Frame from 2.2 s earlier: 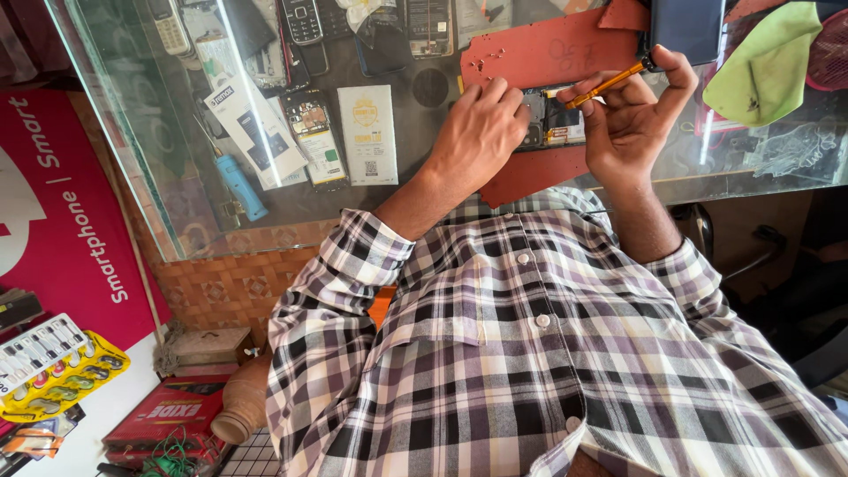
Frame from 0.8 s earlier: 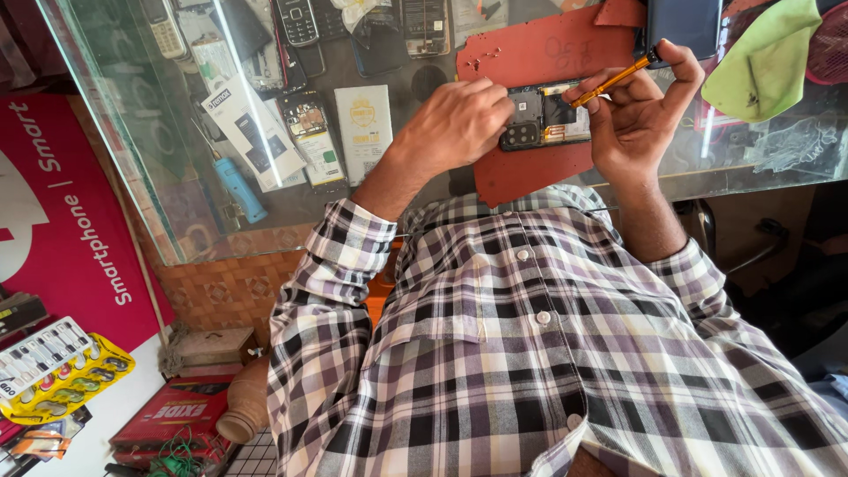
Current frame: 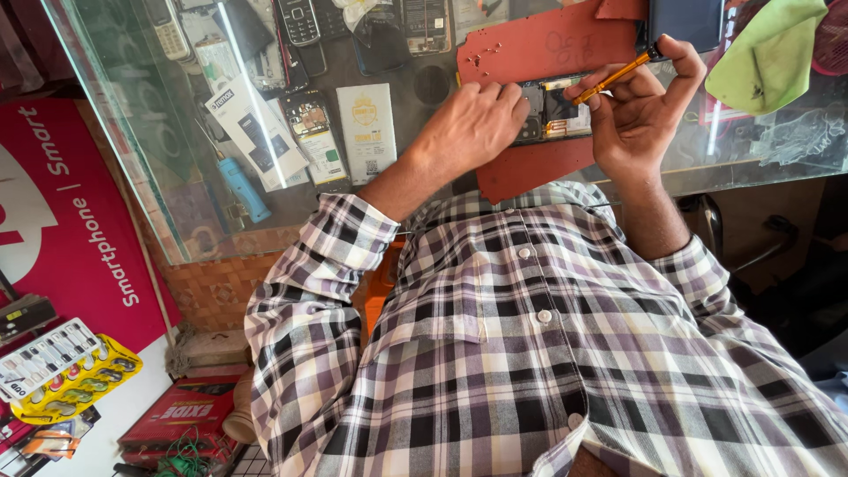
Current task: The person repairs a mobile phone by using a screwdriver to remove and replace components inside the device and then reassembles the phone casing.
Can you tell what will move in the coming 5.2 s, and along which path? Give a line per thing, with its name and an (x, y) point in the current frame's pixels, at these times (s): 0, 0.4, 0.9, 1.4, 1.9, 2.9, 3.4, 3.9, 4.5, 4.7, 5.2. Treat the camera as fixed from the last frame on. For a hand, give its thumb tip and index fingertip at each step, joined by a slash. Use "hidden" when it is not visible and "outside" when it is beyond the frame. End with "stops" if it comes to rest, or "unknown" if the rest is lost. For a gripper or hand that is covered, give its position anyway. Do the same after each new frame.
orange precision screwdriver: (612, 78) (617, 76) (615, 76) (614, 78) (603, 82) (519, 140) (519, 131) (515, 136) (519, 127) (514, 137) (514, 128)
left hand: (502, 109)/(497, 107) (501, 110)/(491, 111) (499, 109)/(489, 115) (495, 103)/(495, 85) (488, 60)/(491, 51) (510, 148)/(485, 84) (510, 144)/(485, 82) (514, 144)/(486, 82) (516, 142)/(487, 82) (507, 147)/(489, 82) (517, 144)/(486, 82)
right hand: (593, 90)/(662, 50) (593, 88)/(667, 46) (598, 87)/(666, 44) (595, 91)/(665, 53) (585, 95)/(647, 58) (517, 150)/(529, 142) (502, 130)/(521, 110) (511, 137)/(521, 129) (502, 125)/(524, 107) (519, 144)/(519, 144) (511, 132)/(520, 115)

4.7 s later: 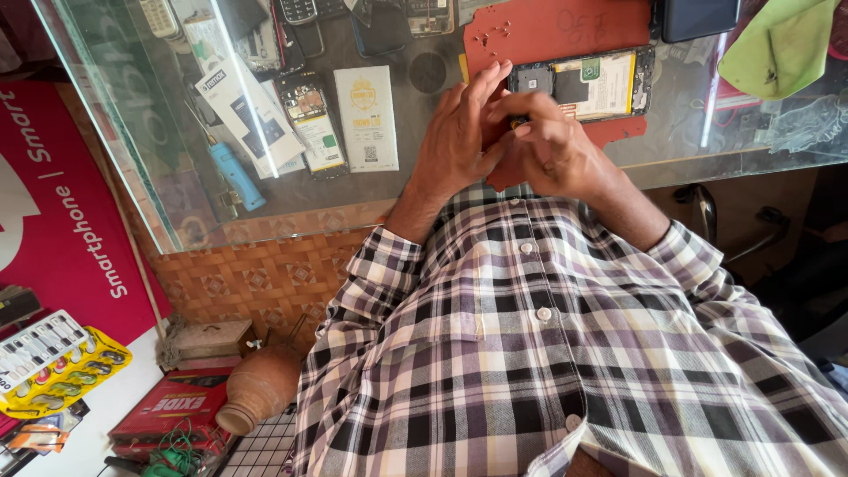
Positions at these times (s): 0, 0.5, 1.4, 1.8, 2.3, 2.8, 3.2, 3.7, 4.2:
orange precision screwdriver: (519, 125) (519, 115) (588, 68) (589, 70) (589, 71) (587, 71) (586, 72) (588, 73) (620, 70)
left hand: (510, 135)/(493, 67) (520, 132)/(490, 67) (507, 125)/(506, 118) (506, 123)/(501, 120) (510, 131)/(505, 127) (511, 134)/(503, 124) (500, 125)/(496, 122) (498, 93)/(492, 85) (486, 73)/(497, 51)
right hand: (523, 132)/(525, 131) (515, 119)/(526, 101) (572, 81)/(634, 39) (572, 82)/(636, 38) (571, 86)/(634, 40) (570, 86)/(632, 42) (570, 86)/(632, 41) (572, 87)/(631, 43) (600, 80)/(682, 32)

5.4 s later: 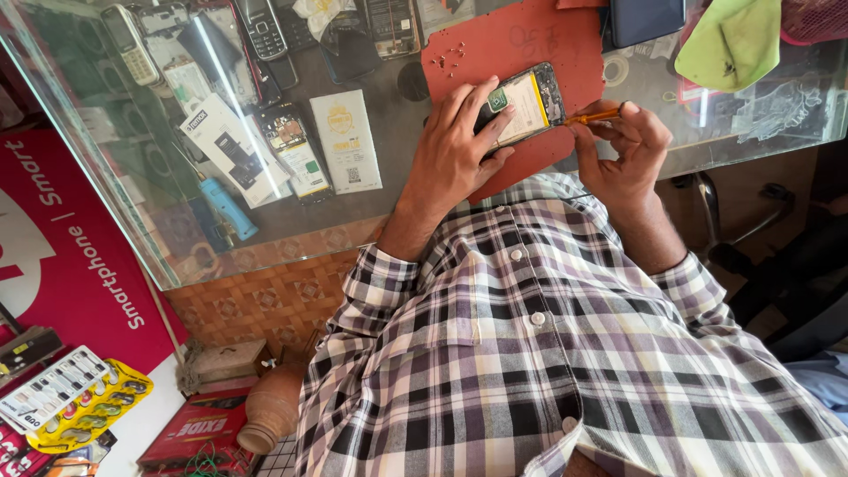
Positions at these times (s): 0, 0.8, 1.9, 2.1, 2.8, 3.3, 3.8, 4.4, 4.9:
orange precision screwdriver: (595, 117) (568, 133) (539, 131) (542, 135) (554, 129) (560, 130) (570, 115) (616, 89) (602, 100)
opened black smartphone with exposed battery: (504, 113) (502, 118) (480, 123) (484, 124) (489, 123) (480, 126) (484, 122) (493, 121) (493, 121)
left hand: (511, 152)/(512, 111) (511, 148)/(518, 111) (491, 152)/(490, 123) (498, 152)/(497, 123) (509, 149)/(503, 120) (528, 148)/(511, 125) (543, 137)/(532, 120) (541, 128)/(538, 123) (506, 98)/(500, 92)
right hand: (579, 126)/(629, 107) (561, 132)/(580, 128) (528, 141)/(542, 128) (545, 144)/(547, 133) (558, 131)/(564, 119) (546, 141)/(568, 117) (568, 125)/(591, 96) (599, 102)/(658, 64) (590, 115)/(641, 77)

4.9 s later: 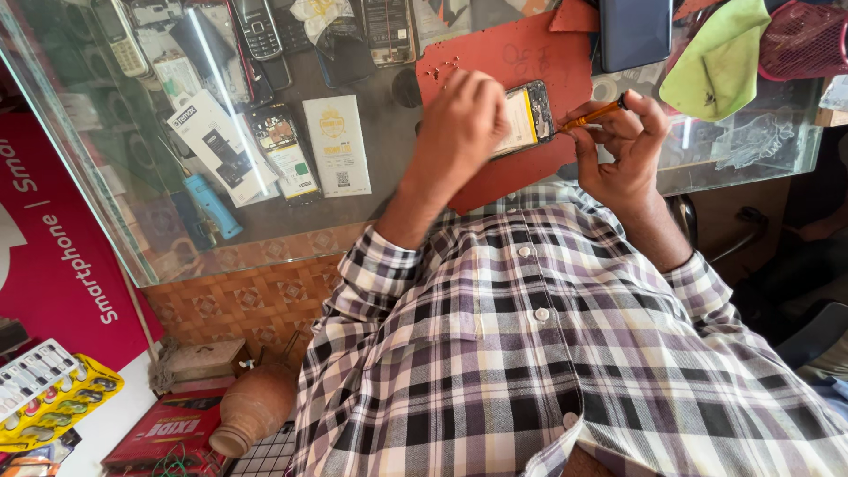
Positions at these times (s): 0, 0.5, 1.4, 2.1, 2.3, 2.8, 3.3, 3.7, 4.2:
orange precision screwdriver: (591, 115) (564, 141) (562, 141) (563, 142) (556, 145) (602, 152) (589, 99) (563, 118) (579, 77)
left hand: (499, 108)/(493, 101) (444, 73)/(438, 66) (532, 155)/(516, 120) stops
right hand: (579, 129)/(628, 95) (562, 143)/(579, 131) (548, 147)/(574, 136) (582, 133)/(604, 120) (559, 155)/(569, 123) (583, 138)/(619, 123) (566, 114)/(617, 97) (559, 123)/(576, 103) (558, 115)/(619, 62)

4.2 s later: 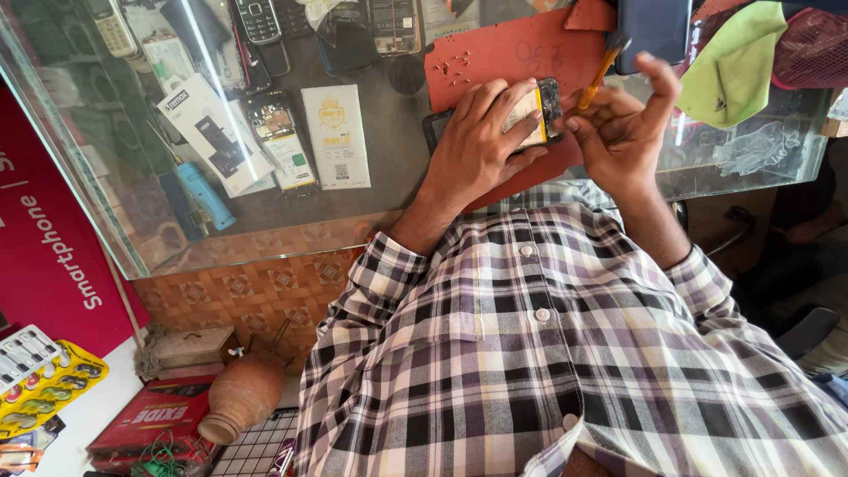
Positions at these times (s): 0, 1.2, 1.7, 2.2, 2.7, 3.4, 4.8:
orange precision screwdriver: (598, 78) (571, 119) (562, 121) (586, 104) (589, 112) (602, 102) (582, 104)
left hand: (545, 153)/(533, 117) (545, 155)/(534, 119) (547, 155)/(534, 117) (545, 157)/(532, 123) (544, 147)/(534, 113) (534, 111)/(533, 102) (546, 157)/(535, 114)
right hand: (572, 116)/(640, 65) (556, 120)/(587, 104) (564, 133)/(584, 112) (559, 117)/(601, 81) (579, 118)/(619, 90) (588, 114)/(644, 83) (584, 106)/(617, 82)

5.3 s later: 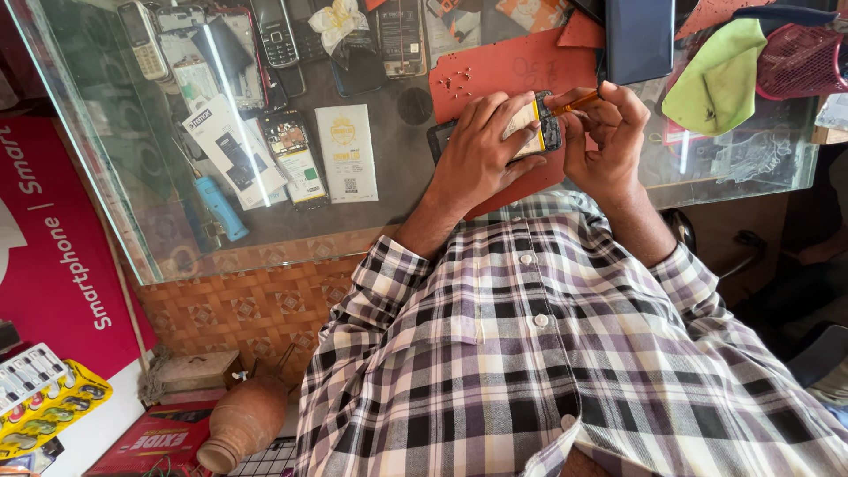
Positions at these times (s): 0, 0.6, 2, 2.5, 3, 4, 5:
orange precision screwdriver: (578, 102) (552, 113) (558, 106) (564, 101) (573, 96) (581, 99) (564, 112)
left hand: (543, 166)/(532, 129) (542, 164)/(531, 127) (544, 166)/(532, 129) (540, 165)/(531, 130) (542, 136)/(532, 117) (503, 101)/(491, 99) (545, 168)/(532, 119)
right hand: (569, 115)/(601, 86) (547, 118)/(567, 99) (557, 114)/(575, 91) (555, 111)/(587, 78) (565, 107)/(601, 74) (575, 109)/(609, 80) (564, 113)/(578, 99)

